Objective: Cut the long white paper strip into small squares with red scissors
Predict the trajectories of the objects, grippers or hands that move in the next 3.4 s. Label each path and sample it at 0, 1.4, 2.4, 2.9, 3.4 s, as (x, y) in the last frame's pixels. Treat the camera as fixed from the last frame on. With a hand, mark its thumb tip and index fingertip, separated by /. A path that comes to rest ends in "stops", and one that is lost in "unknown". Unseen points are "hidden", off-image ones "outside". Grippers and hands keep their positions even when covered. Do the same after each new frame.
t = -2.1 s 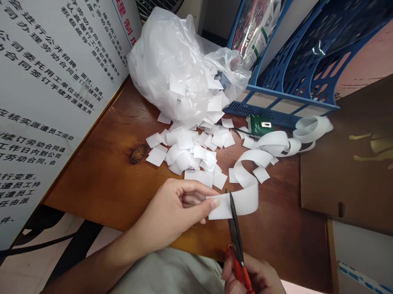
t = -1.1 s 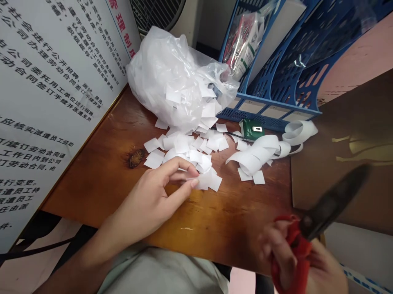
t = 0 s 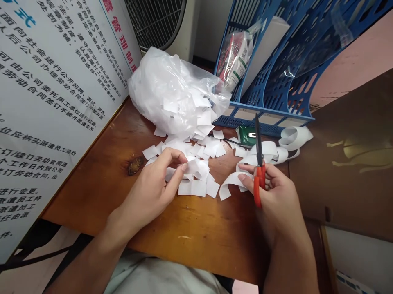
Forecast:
red-handled scissors: (260, 166) (278, 180) (260, 179) (257, 179) (253, 179)
long white paper strip: (252, 161) (255, 169) (245, 167) (238, 169) (236, 170)
small white paper square: (192, 167) (223, 213) (224, 202) (224, 205) (222, 206)
left hand: (185, 166)/(185, 165) (231, 214)/(219, 199) (226, 215)/(222, 203) (227, 219)/(222, 205) (227, 216)/(219, 208)
right hand: (238, 177)/(244, 169) (252, 198)/(267, 203) (236, 200)/(254, 200) (231, 207)/(249, 199) (228, 205)/(244, 200)

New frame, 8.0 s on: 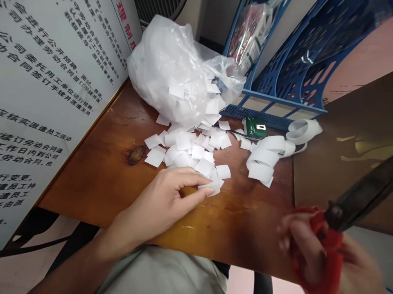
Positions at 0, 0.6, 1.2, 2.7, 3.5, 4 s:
red-handled scissors: hidden (288, 165) (289, 191) (271, 177) stops
long white paper strip: (273, 149) (275, 148) (273, 164) (263, 161) (261, 162) (258, 161)
small white paper square: (210, 187) (214, 172) (234, 217) (237, 196) (237, 198) (234, 197)
left hand: (215, 189)/(219, 189) (215, 175)/(219, 177) (241, 210)/(235, 212) (241, 198)/(236, 189) (239, 198)/(237, 187) (237, 198)/(235, 189)

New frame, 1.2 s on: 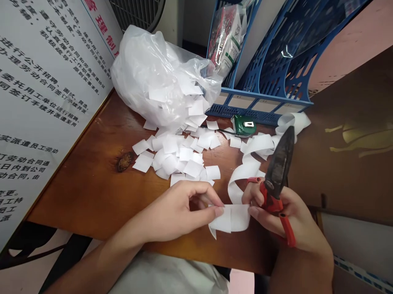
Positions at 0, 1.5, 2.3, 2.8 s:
red-handled scissors: (274, 188) (257, 175) stops
long white paper strip: (251, 162) (243, 159) (240, 161) (239, 160)
small white paper square: (220, 218) (224, 196) stops
left hand: (226, 210)/(222, 213) (227, 199)/(224, 190) stops
right hand: (248, 203)/(261, 208) (234, 193)/(249, 195) (231, 195)/(250, 194) (228, 193)/(247, 193)

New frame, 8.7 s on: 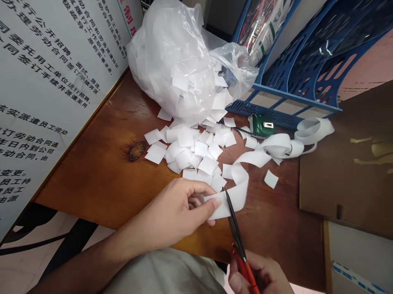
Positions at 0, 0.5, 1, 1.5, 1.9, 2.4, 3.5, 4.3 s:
red-handled scissors: hidden hidden hidden (323, 174) (298, 168) (285, 161) (288, 179) (272, 188)
long white paper strip: (258, 157) (279, 150) (279, 150) (279, 150) (279, 145) (273, 145) (283, 150) (275, 151)
small white paper square: (217, 206) (218, 205) (220, 202) (235, 178) (225, 157) (258, 175) (239, 213) (243, 194)
small white paper square: hidden hidden (221, 206) (225, 186) (225, 186) hidden hidden hidden
left hand: (224, 202)/(221, 216) (222, 200)/(221, 216) (221, 201)/(222, 209) (229, 179)/(225, 182) (226, 168)/(221, 170) (266, 184)/(262, 185) (234, 219)/(226, 207) (256, 202)/(241, 192)

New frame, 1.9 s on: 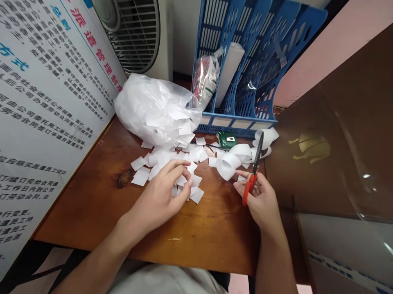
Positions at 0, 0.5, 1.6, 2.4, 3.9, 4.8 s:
red-handled scissors: (254, 171) (242, 167) (237, 182) (233, 191) (234, 187) hidden
long white paper strip: (241, 154) (234, 156) (234, 161) (232, 162) (227, 166) (226, 165)
small white paper square: (190, 172) (218, 182) (194, 212) (211, 200) (211, 201) (194, 197)
left hand: (191, 181)/(189, 183) (223, 188)/(223, 190) (190, 217)/(184, 210) (217, 204)/(211, 199) (211, 196)/(211, 194) (200, 190)/(200, 204)
right hand: (233, 185)/(239, 176) (224, 181)/(228, 174) (225, 191)/(231, 196) (216, 201)/(220, 194) (217, 198)/(228, 198) unknown

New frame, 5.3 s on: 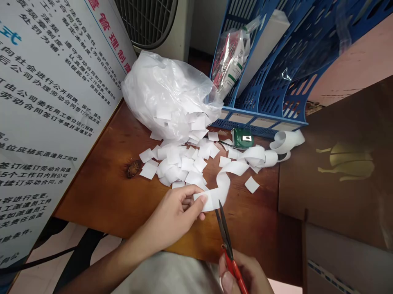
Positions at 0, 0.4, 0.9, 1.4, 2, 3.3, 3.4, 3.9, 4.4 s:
red-handled scissors: hidden hidden (223, 239) (222, 239) (221, 240) (300, 206) (291, 196) (258, 180) (251, 170)
long white paper strip: (238, 167) (238, 165) (238, 165) (239, 166) (239, 166) (259, 161) (259, 161) (252, 161) (248, 159)
small white paper square: (204, 201) (205, 201) (205, 200) (205, 200) (204, 201) (209, 200) (209, 195) (207, 179) (222, 200)
left hand: (209, 198)/(208, 206) (209, 198)/(207, 209) (209, 199)/(205, 209) (209, 199)/(204, 211) (209, 198)/(205, 210) (210, 199)/(210, 207) (213, 196)/(215, 192) (211, 179)/(211, 181) (225, 199)/(224, 200)

